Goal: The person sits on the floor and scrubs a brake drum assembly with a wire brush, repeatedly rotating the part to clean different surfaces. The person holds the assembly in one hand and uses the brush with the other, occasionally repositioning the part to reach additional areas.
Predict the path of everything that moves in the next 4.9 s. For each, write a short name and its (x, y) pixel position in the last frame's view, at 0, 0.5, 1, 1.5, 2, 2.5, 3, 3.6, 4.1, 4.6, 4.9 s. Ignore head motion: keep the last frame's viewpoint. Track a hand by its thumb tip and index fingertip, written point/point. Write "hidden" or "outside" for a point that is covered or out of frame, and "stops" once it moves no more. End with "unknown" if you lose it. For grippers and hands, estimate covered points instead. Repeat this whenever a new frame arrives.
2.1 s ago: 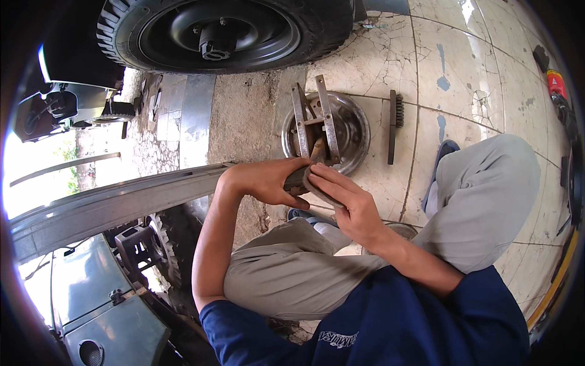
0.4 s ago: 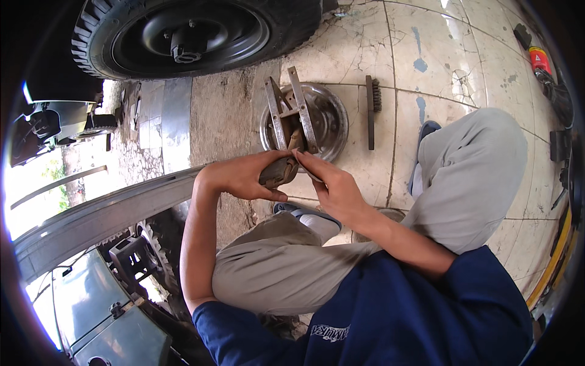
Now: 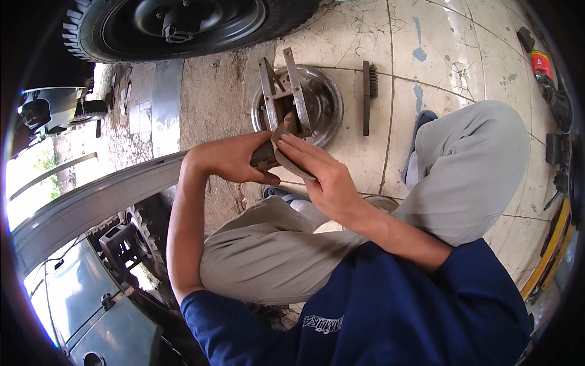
folded piece of sandpaper: (289, 162) (290, 159) (292, 155) (297, 152) (293, 155) (292, 155) (295, 156) (303, 152) (294, 159) (304, 151) (304, 150)
dark rusty metal part: (265, 156) (266, 155) (268, 156) (270, 154) (266, 155) (267, 155) (272, 152) (279, 151) (273, 152) (279, 150) (278, 150)
left hand: (277, 186)/(279, 139) (276, 182)/(277, 140) (276, 183)/(278, 138) (276, 184)/(284, 125) (275, 186)/(289, 118) (275, 187)/(288, 129) (279, 185)/(289, 128) (283, 186)/(296, 130) stops
right hand: (310, 167)/(286, 137) (310, 167)/(284, 137) (308, 165)/(280, 138) (311, 164)/(281, 139) (309, 165)/(279, 140) (309, 167)/(279, 143) (315, 165)/(281, 145) (322, 161)/(287, 145) (317, 165)/(282, 153) (320, 158)/(286, 142) (323, 159)/(288, 142)

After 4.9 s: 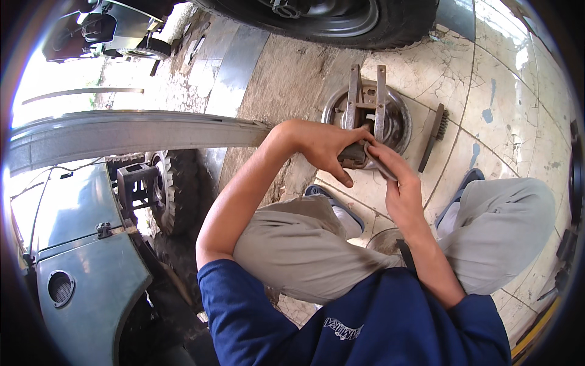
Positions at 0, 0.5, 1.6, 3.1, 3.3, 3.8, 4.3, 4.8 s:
folded piece of sandpaper: (378, 164) (380, 162) (375, 168) (373, 162) (371, 165) (367, 168) (368, 169) (381, 165)

